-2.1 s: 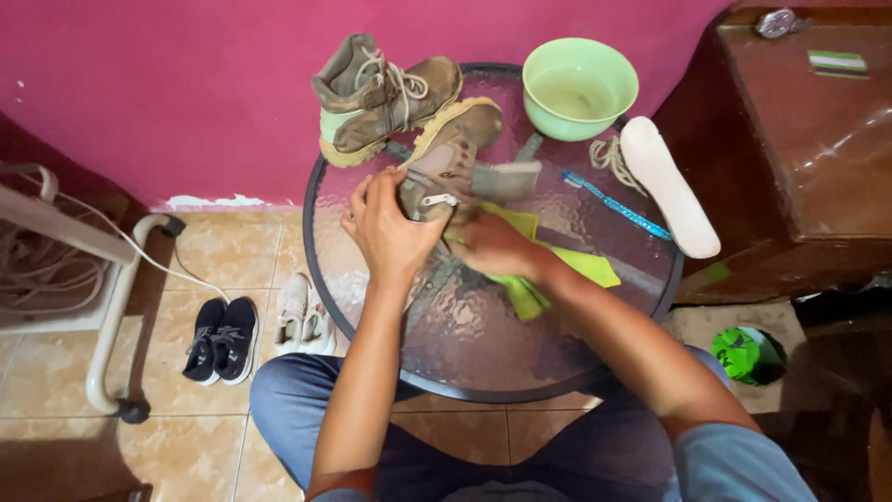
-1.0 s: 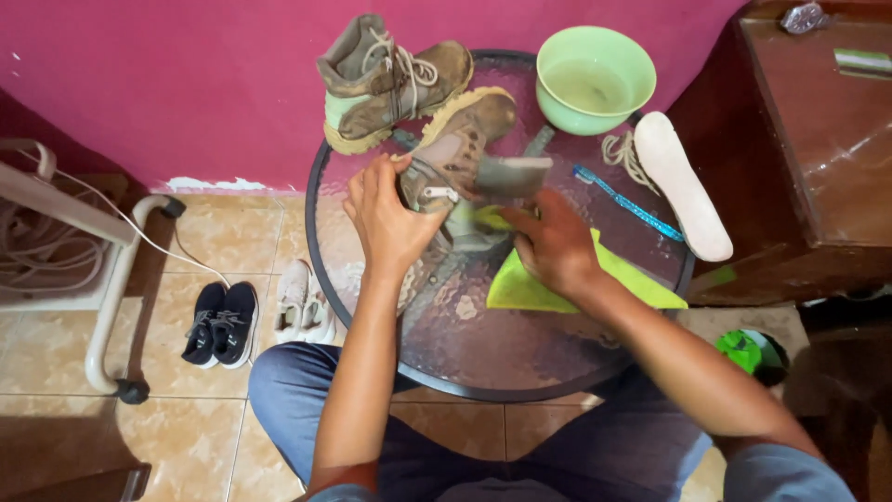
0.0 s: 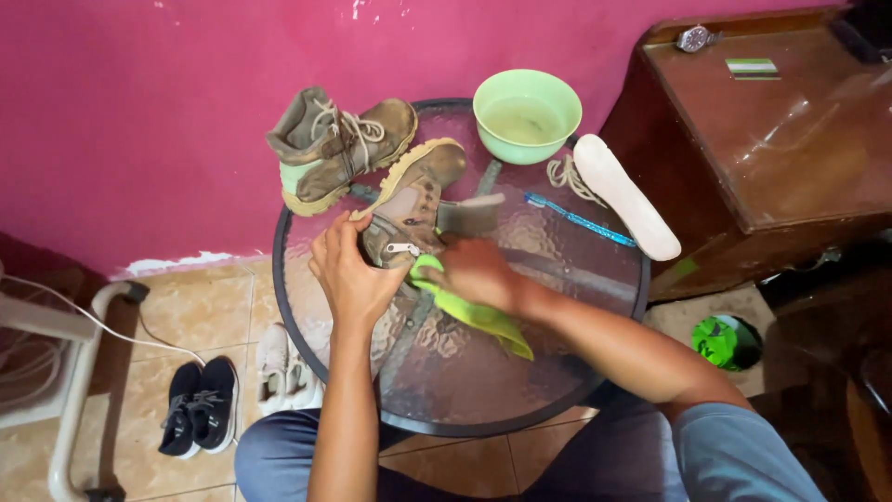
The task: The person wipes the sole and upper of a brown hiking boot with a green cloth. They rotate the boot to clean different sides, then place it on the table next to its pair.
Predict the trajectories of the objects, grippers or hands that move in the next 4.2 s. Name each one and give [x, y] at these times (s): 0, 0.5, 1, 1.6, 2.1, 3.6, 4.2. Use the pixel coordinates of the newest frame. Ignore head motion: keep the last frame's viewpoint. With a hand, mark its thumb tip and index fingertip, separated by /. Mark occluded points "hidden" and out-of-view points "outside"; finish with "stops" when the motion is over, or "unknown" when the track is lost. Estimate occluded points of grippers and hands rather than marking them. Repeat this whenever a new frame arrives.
unlaced brown hiking boot: [413, 206] [414, 209] [413, 202] [414, 201] [409, 200] [423, 207] [434, 203]
green cloth: [471, 307] [445, 288] [420, 270] [417, 267] hidden [508, 324] [499, 312]
left hand: [407, 260]/[369, 225] [412, 268]/[373, 227] [408, 258]/[373, 219] [406, 254]/[373, 216] [411, 253]/[372, 217] [458, 276]/[385, 203] [492, 243]/[444, 178]
right hand: [425, 273]/[445, 269] [394, 267]/[406, 258] [438, 298]/[456, 297] [425, 278]/[442, 283] [427, 232]/[435, 249] [528, 358]/[538, 335] [534, 343]/[532, 324]

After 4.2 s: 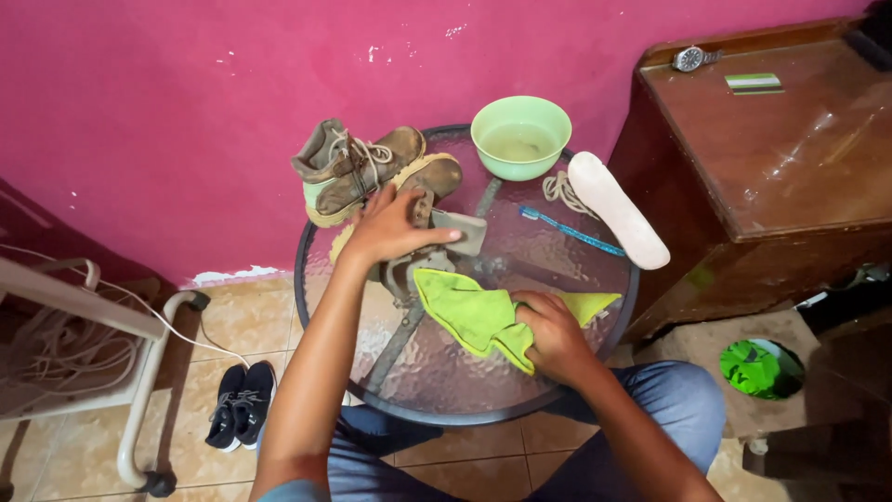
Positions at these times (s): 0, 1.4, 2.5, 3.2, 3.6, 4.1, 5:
unlaced brown hiking boot: [415, 212] [408, 214] [415, 234] [414, 229] [413, 223] [407, 223] [382, 232]
green cloth: [485, 315] [547, 289] [454, 289] [448, 258] [462, 313] [435, 283] [435, 270]
left hand: [461, 245]/[429, 191] [419, 211]/[366, 163] [426, 225]/[387, 181] [414, 221]/[399, 182] [422, 217]/[385, 184] [418, 217]/[383, 181] [393, 236]/[352, 203]
right hand: [519, 345]/[516, 326] [565, 281]/[580, 272] [478, 310]/[464, 298] [459, 295]/[457, 283] [487, 343]/[484, 336] [429, 289]/[416, 254] [462, 291]/[427, 255]

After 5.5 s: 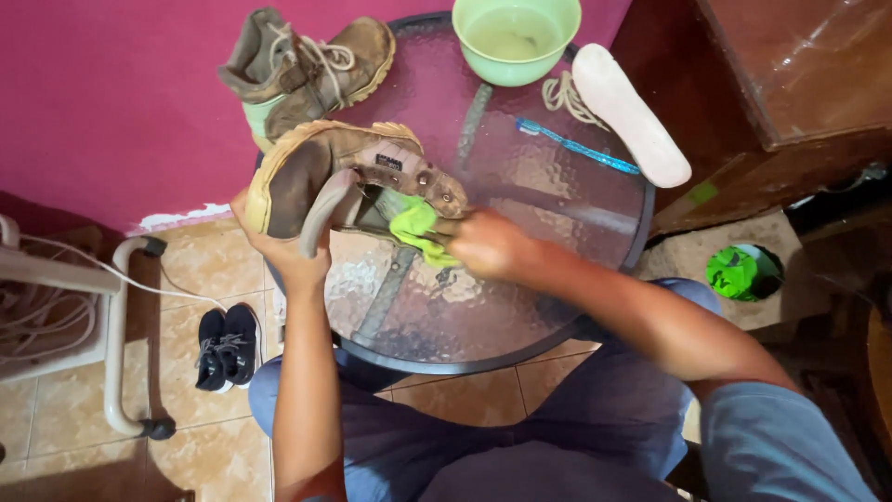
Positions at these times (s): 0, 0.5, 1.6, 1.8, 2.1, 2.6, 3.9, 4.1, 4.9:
unlaced brown hiking boot: [355, 179] [346, 186] [353, 181] [353, 178] [365, 177] [344, 182] [338, 182] stops
green cloth: [421, 230] [397, 228] [444, 252] [426, 225] [454, 241] [628, 209] [545, 359] [648, 255] [468, 312]
left hand: [334, 202]/[264, 184] [337, 215]/[269, 203] [343, 213]/[288, 211] [344, 212]/[289, 208] [345, 204]/[291, 202] [330, 213]/[279, 211] [320, 203]/[252, 206] stops
right hand: [460, 253]/[443, 251] [401, 227]/[387, 218] [452, 267]/[448, 247] [430, 220]/[424, 200] [451, 238]/[442, 225] [635, 191]/[620, 186] [546, 347]/[514, 347] [665, 211]/[677, 195] [437, 373]/[409, 386]

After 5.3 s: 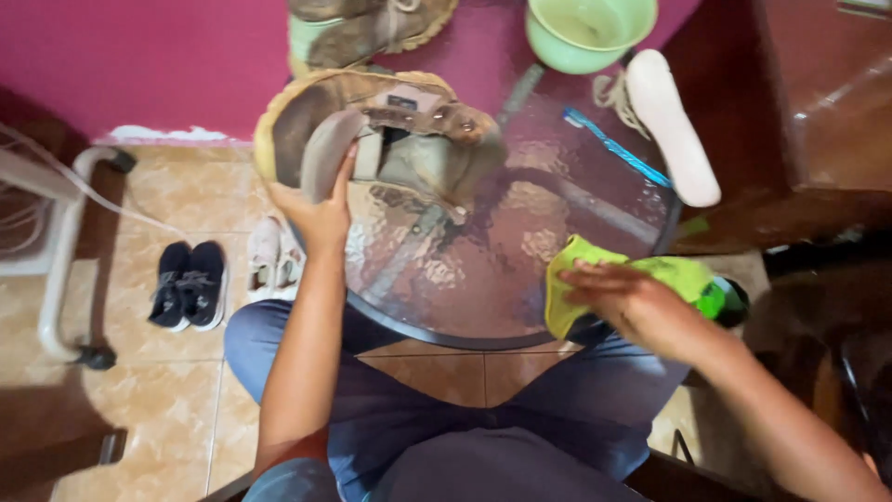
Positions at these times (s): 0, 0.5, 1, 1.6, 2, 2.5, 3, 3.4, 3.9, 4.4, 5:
green cloth: [613, 282] [699, 275] [784, 268] [524, 254] [426, 173] [447, 231] [402, 184] [458, 198] [417, 223] [554, 370] [398, 179]
left hand: [361, 147]/[289, 141] [364, 157]/[289, 138] [360, 155]/[281, 132] [370, 165]/[299, 144] [352, 154]/[282, 134] [362, 169]/[316, 155] [366, 156]/[299, 133] [365, 158]/[304, 136] [363, 155]/[296, 134] [355, 157]/[276, 136] [366, 157]/[295, 133]

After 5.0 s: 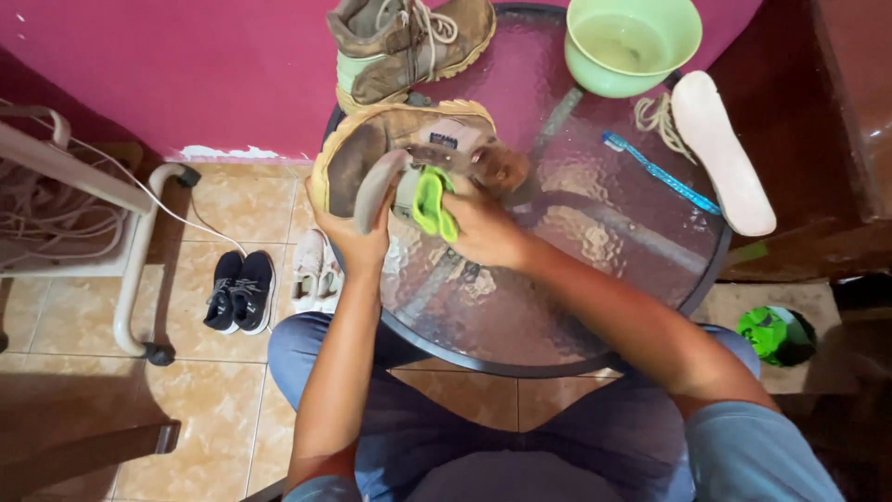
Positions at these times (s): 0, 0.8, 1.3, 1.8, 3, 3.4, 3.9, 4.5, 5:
unlaced brown hiking boot: [408, 160] [421, 165] [418, 169] [420, 161] [425, 163] [431, 163] [455, 160] [439, 159] [448, 155]
green cloth: [433, 202] [451, 213] [439, 202] [442, 222] [514, 242] [479, 228] [488, 214] [558, 257] [469, 213]
left hand: [403, 183]/[339, 161] [403, 187]/[350, 169] [437, 160]/[368, 133] [404, 176]/[340, 158] [406, 184]/[359, 173] [418, 187]/[363, 175] [429, 188]/[381, 175] [411, 174]/[366, 165] [416, 193]/[377, 174]
right hand: [433, 220]/[424, 203] [464, 231]/[452, 197] [457, 225]/[449, 217] [430, 227]/[430, 225] [508, 244]/[488, 221] [481, 235]/[466, 217] [504, 190]/[486, 182] [577, 264]/[564, 242] [476, 223]/[461, 190]

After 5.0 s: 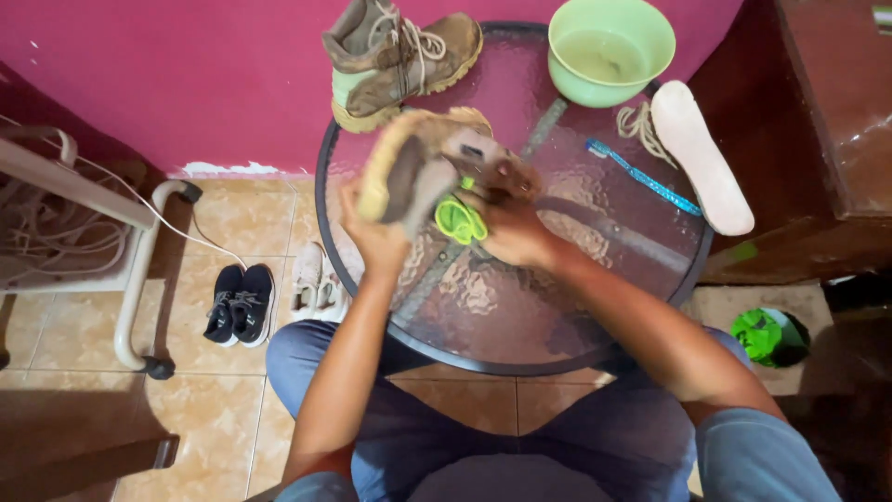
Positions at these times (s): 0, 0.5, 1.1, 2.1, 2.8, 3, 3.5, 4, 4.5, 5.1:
unlaced brown hiking boot: [438, 162] [403, 162] [449, 165] [455, 163] [455, 122] [449, 117] [435, 114] [430, 127] [430, 115] [434, 127]
green cloth: [460, 218] [589, 172] [555, 174] [541, 201] [462, 216] [473, 177] [403, 209] [454, 223] [396, 213] [587, 154]
left hand: [407, 198]/[370, 180] [380, 171]/[321, 160] [413, 176]/[319, 157] [392, 181]/[390, 200] [384, 181]/[388, 182] [404, 204]/[402, 206] [429, 241]/[395, 196] [433, 244]/[385, 181] [416, 232]/[399, 195] [437, 228]/[390, 149]
right hand: [467, 227]/[451, 195] [584, 181]/[601, 153] [541, 172]/[563, 144] [551, 194]/[557, 166] [484, 226]/[445, 209] [474, 186]/[478, 129] [429, 229]/[389, 206] [463, 217]/[457, 197] [406, 243]/[394, 223] [578, 161]/[598, 136]

